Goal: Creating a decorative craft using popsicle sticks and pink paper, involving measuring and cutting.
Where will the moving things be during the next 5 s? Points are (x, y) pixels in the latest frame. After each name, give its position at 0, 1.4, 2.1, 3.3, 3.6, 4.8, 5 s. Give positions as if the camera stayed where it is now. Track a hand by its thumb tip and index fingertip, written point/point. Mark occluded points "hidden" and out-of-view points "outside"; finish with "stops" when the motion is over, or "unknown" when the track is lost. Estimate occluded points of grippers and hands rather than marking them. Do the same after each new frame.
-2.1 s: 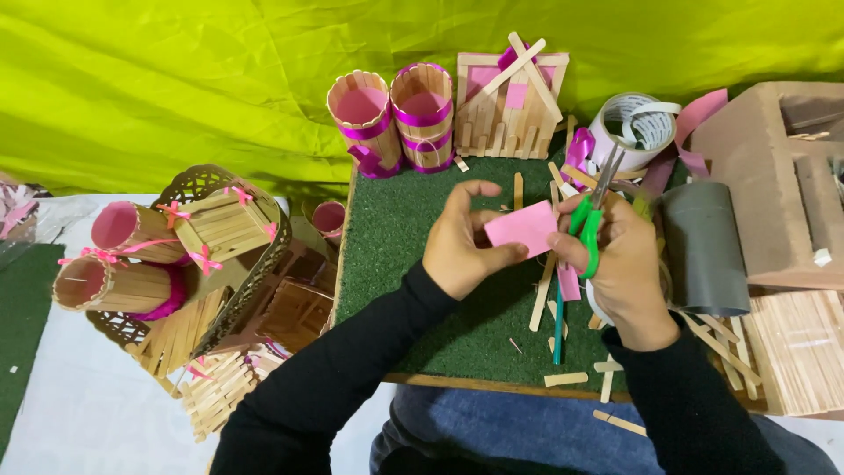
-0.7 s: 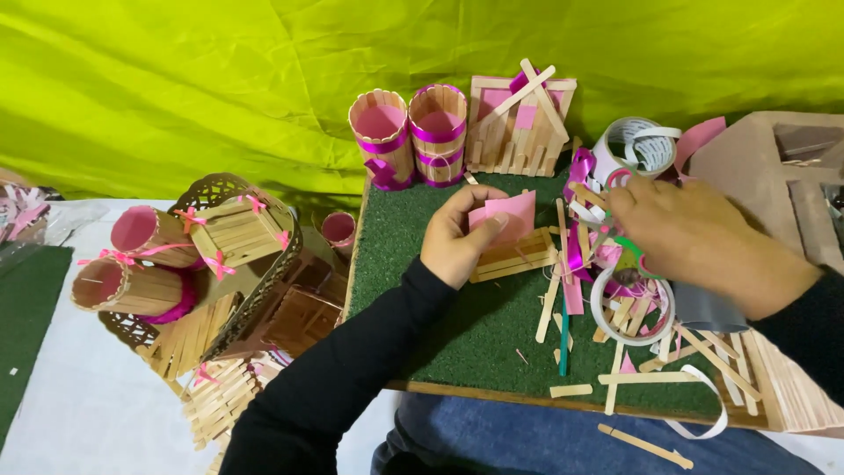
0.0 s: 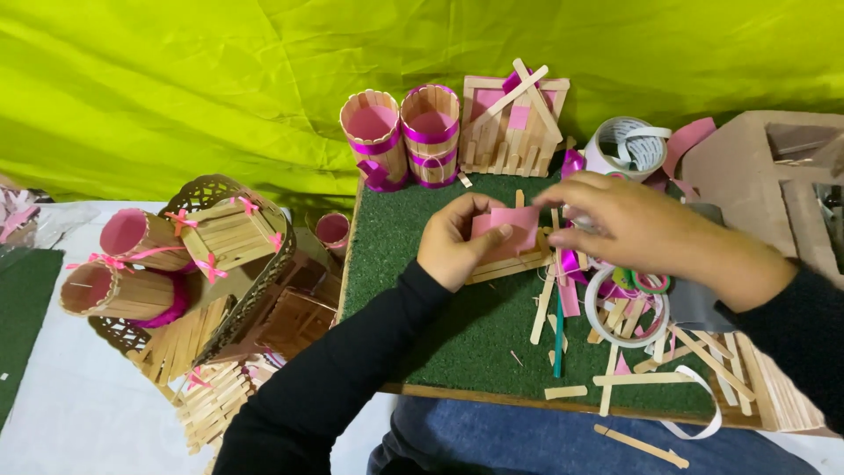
small popsicle stick panel: (510, 260) (610, 170) (480, 257) (481, 204) (505, 216) (510, 224) (511, 226)
pink paper square: (506, 230) (430, 187) (415, 185) (554, 233) (541, 232) stops
left hand: (510, 229)/(503, 216) (421, 178)/(415, 176) (411, 167)/(402, 164) (484, 211)/(476, 189) (517, 219)/(501, 200) (519, 229)/(502, 211) (519, 230)/(504, 213)
right hand: (558, 243)/(540, 214) (625, 162)/(589, 129) (508, 263)/(459, 233) (569, 224)/(566, 208) (547, 221)/(546, 213) (541, 226)/(542, 211) (537, 228)/(542, 202)

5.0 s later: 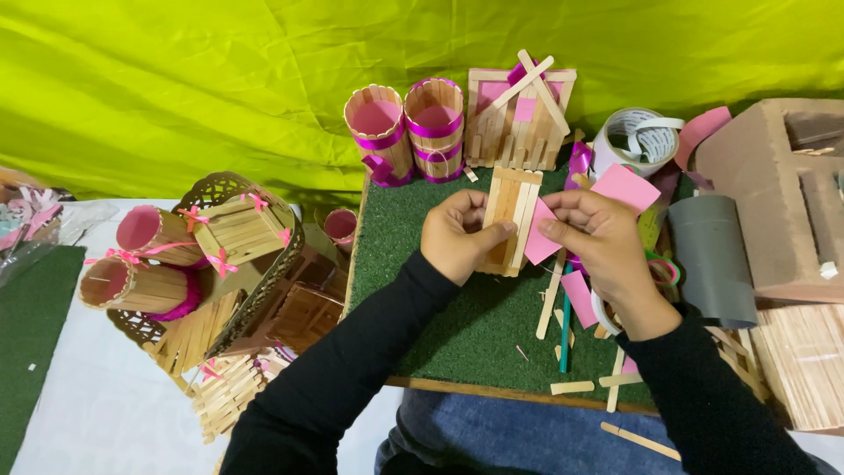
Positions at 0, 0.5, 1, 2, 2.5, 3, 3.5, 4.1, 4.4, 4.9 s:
small popsicle stick panel: (509, 222) (513, 225) (513, 227) (489, 220) (482, 215) (482, 217) (483, 219) (479, 224) (483, 237) (495, 238)
pink paper square: (541, 231) (546, 232) (547, 230) (531, 216) (524, 210) (525, 211) (527, 215) (517, 227) (515, 244) (528, 246)
left hand: (518, 226)/(503, 209) (523, 230)/(509, 211) (523, 232)/(511, 214) (506, 215)/(502, 202) (495, 212)/(493, 195) (496, 214)/(493, 195) (496, 213)/(494, 197) (496, 225)/(493, 213) (501, 239)/(492, 226) (514, 239)/(490, 202)
right hand: (536, 224)/(541, 198) (536, 224)/(559, 184) (538, 220)/(561, 180) (602, 197)/(613, 170) (639, 275)/(616, 217) (655, 269)/(620, 200) (610, 215)/(602, 194) (691, 217)/(689, 209) (645, 248)/(639, 229) (526, 240)/(546, 172)

